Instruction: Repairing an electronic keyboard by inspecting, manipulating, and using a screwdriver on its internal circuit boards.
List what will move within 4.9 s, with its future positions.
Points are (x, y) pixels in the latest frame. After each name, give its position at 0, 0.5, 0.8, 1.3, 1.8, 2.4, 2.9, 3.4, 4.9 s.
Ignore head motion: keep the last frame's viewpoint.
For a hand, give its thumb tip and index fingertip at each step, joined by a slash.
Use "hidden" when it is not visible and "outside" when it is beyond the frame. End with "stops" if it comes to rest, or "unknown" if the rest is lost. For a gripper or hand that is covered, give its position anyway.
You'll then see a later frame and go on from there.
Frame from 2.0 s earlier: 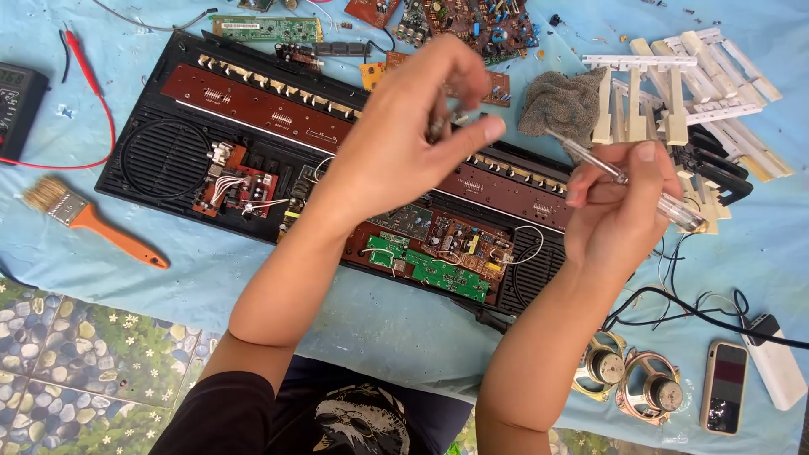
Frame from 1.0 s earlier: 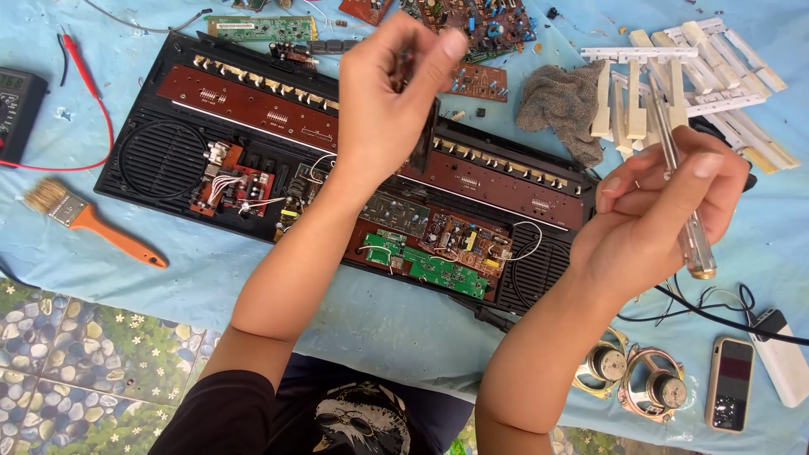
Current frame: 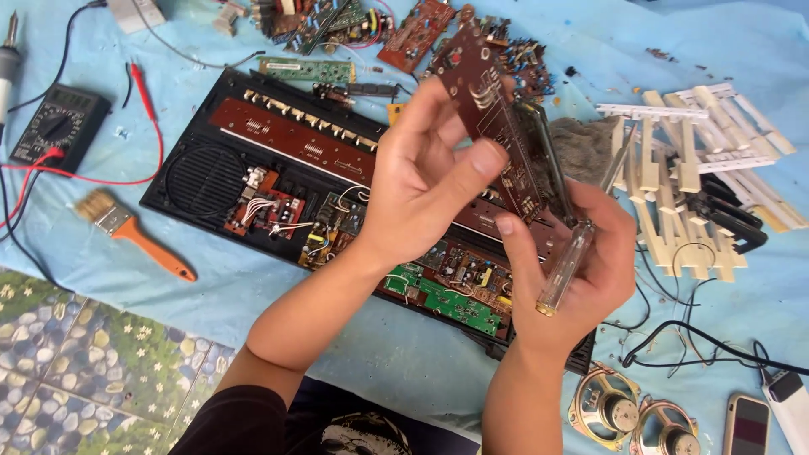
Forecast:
clear-handled tester screwdriver: (589, 219) (589, 228) (597, 227) (695, 250) (498, 243) (456, 248) (434, 239) (437, 236) (435, 218)
dark brown circuit board with display panel: (496, 124) (521, 144) (521, 146) (480, 131) (449, 126) (390, 178) (361, 181) (368, 176) (375, 164)
left hand: (499, 162)/(491, 89) (515, 197)/(530, 123) (519, 200)/(541, 132) (488, 182)/(490, 103) (424, 136)/(467, 83) (308, 127)/(393, 75) (270, 164)/(366, 152) (274, 166)/(368, 151) (293, 125)/(379, 133)
right hand: (508, 220)/(577, 192) (569, 217)/(572, 198) (582, 213)/(577, 199) (642, 407)/(727, 197) (484, 262)/(501, 233) (453, 275)/(461, 241) (450, 269)/(444, 243) (441, 267)/(446, 238) (440, 232)/(454, 222)

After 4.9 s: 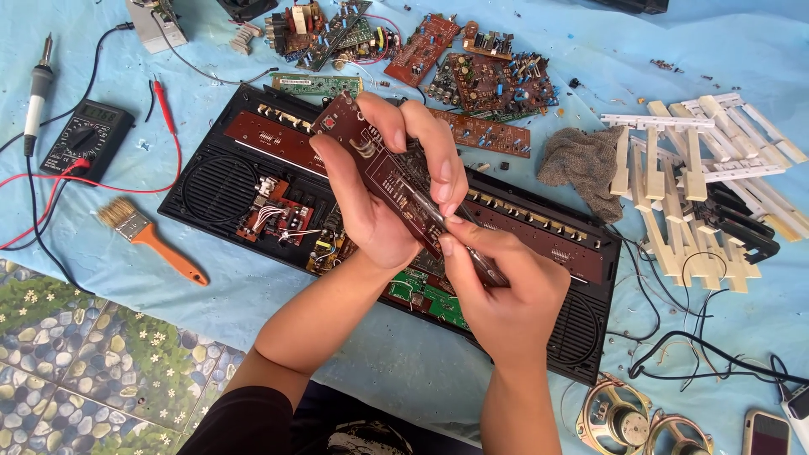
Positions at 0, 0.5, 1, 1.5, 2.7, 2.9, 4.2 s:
dark brown circuit board with display panel: (389, 176) (389, 171) (391, 169) (410, 169) (405, 169) stops
left hand: (316, 140)/(394, 147) (315, 132)/(394, 144) (322, 126)/(397, 139) (342, 119)/(412, 137) (341, 128)/(408, 150) (336, 123)/(405, 140) (335, 131)/(404, 140)
right hand: (452, 243)/(465, 234) (452, 224)/(454, 225) (456, 223)/(452, 221) (462, 220)/(463, 221) (455, 239)/(458, 232) (451, 230)/(455, 220) (452, 234)/(463, 224)

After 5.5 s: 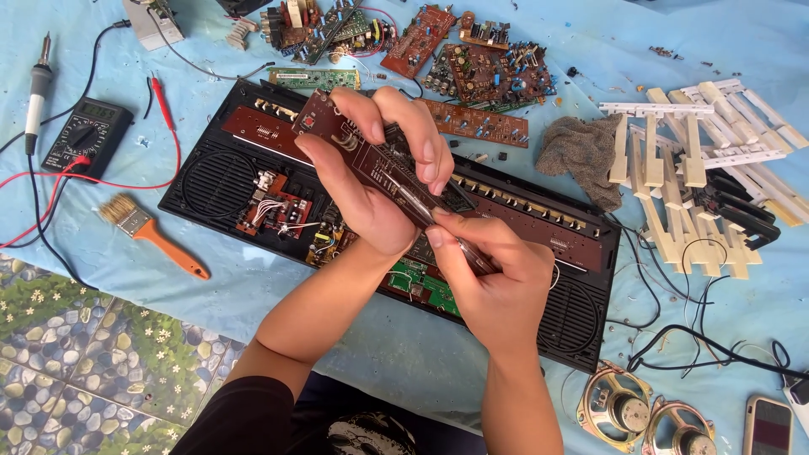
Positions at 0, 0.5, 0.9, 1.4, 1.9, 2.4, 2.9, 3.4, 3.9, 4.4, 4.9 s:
clear-handled tester screwdriver: (440, 225) (430, 216) (437, 216) (436, 213) (444, 209) (446, 206) (438, 219) (447, 227) (447, 225) (451, 223) (433, 211)
dark brown circuit board with display panel: (375, 164) (374, 160) (378, 157) (379, 155) (388, 155) (387, 156) (370, 160) (381, 168) (384, 170) (393, 168) (381, 159)
left hand: (302, 139)/(373, 138) (298, 131)/(367, 131) (304, 128)/(375, 134) (306, 117)/(376, 127) (319, 116)/(386, 127) (318, 124)/(386, 129) (294, 130)/(370, 129) (306, 145)/(383, 149) (309, 148)/(385, 149) (323, 141)/(392, 147) (305, 129)/(379, 135)
right hand: (437, 236)/(443, 221) (432, 230)/(440, 215) (438, 230)/(442, 220) (441, 222)/(438, 215) (443, 216)/(446, 207) (451, 213)/(453, 206) (439, 233)/(449, 214) (448, 237)/(449, 227) (452, 233)/(463, 223) (450, 232)/(453, 224) (443, 211)/(445, 207)

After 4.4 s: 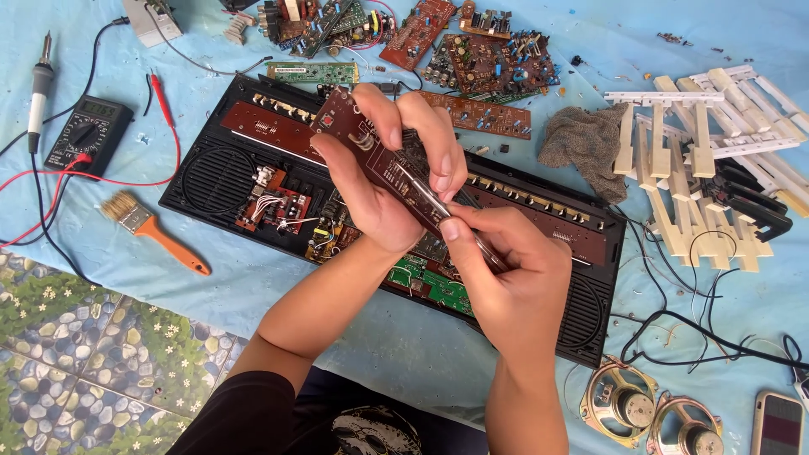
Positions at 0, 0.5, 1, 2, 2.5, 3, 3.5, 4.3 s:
clear-handled tester screwdriver: (453, 220) (434, 207) (444, 215) (444, 214) (449, 214) (442, 211) (449, 221) (433, 217)
dark brown circuit board with display panel: (389, 164) (378, 156) (380, 161) (387, 165) (385, 162) (382, 162) (380, 165) (371, 169)
left hand: (317, 138)/(389, 143) (301, 126)/(375, 131) (307, 136)/(384, 141) (309, 137)/(386, 144) (311, 127)/(384, 139) (305, 129)/(379, 137) (305, 135)/(379, 145) (294, 141)/(370, 145)
right hand: (451, 229)/(454, 221) (444, 207)/(446, 204) (447, 223)/(460, 210) (452, 222)/(460, 211) (455, 223)/(464, 214) (452, 224)/(454, 214) (449, 231)/(457, 215) (444, 229)/(446, 217)

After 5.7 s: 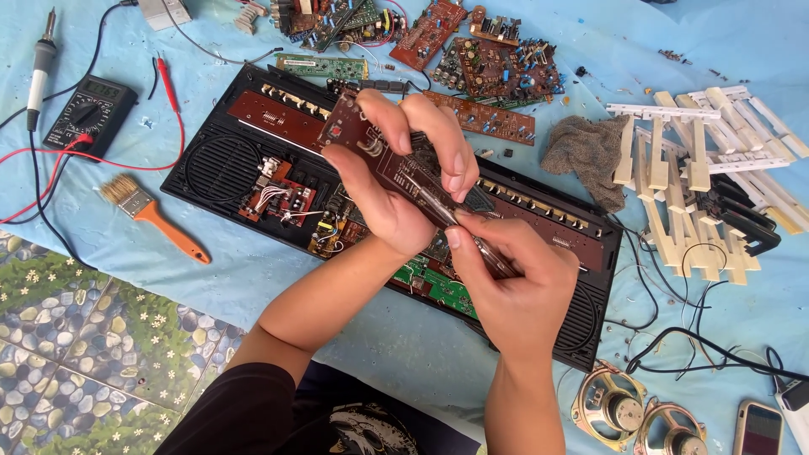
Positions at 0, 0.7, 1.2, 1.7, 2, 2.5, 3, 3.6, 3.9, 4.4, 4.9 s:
clear-handled tester screwdriver: (456, 225) (456, 227) (439, 224) (458, 226) (463, 215) (463, 206) (468, 213) (460, 222) (458, 225) (451, 223) (452, 216)
dark brown circuit board with display panel: (397, 164) (403, 166) (398, 160) (409, 163) (414, 157) (410, 157) (405, 157) (404, 165) (401, 168) (398, 165) (403, 157)
left hand: (323, 151)/(399, 147) (328, 161)/(402, 149) (327, 159)/(397, 144) (339, 158)/(411, 149) (344, 125)/(412, 135) (344, 123)/(409, 131) (334, 130)/(402, 128) (331, 147)/(405, 143) (331, 153)/(403, 147) (322, 147)/(398, 143) (329, 134)/(401, 136)
right hand: (457, 237)/(466, 222) (458, 240)/(463, 229) (445, 232)/(453, 223) (460, 235)/(462, 230) (464, 223)/(466, 218) (466, 216)/(471, 211) (470, 225)/(483, 215) (465, 234)/(476, 223) (461, 239)/(472, 224) (454, 231)/(466, 222) (453, 225)/(452, 220)

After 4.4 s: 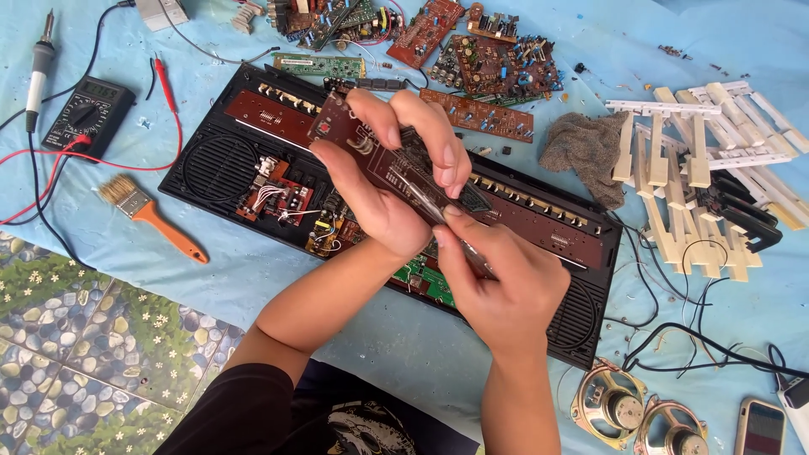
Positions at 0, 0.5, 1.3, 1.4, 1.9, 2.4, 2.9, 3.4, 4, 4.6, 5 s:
clear-handled tester screwdriver: (445, 221) (446, 215) (449, 213) (450, 213) (449, 211) (452, 208) (456, 215) (540, 201) (632, 211) (581, 227) (560, 171)
dark brown circuit board with display panel: (389, 164) (394, 156) (394, 156) (393, 156) (391, 155) (391, 152) (385, 150) (431, 173) (513, 180) (484, 246) (465, 220)
left hand: (312, 147)/(389, 142) (318, 134)/(392, 135) (325, 122)/(399, 133) (323, 123)/(398, 133) (320, 121)/(395, 132) (318, 119)/(393, 130) (310, 122)/(382, 118) (347, 136)/(435, 140) (471, 195)/(504, 86) (457, 277)/(458, 236) (447, 249)/(444, 217)
right hand: (449, 229)/(460, 221) (447, 224)/(446, 218) (450, 223)/(451, 213) (452, 222)/(452, 214) (452, 220)/(449, 217) (457, 218)/(455, 215) (459, 228)/(461, 211) (538, 215)/(526, 198) (608, 214)/(601, 200) (538, 241)/(546, 234) (560, 186)/(564, 175)

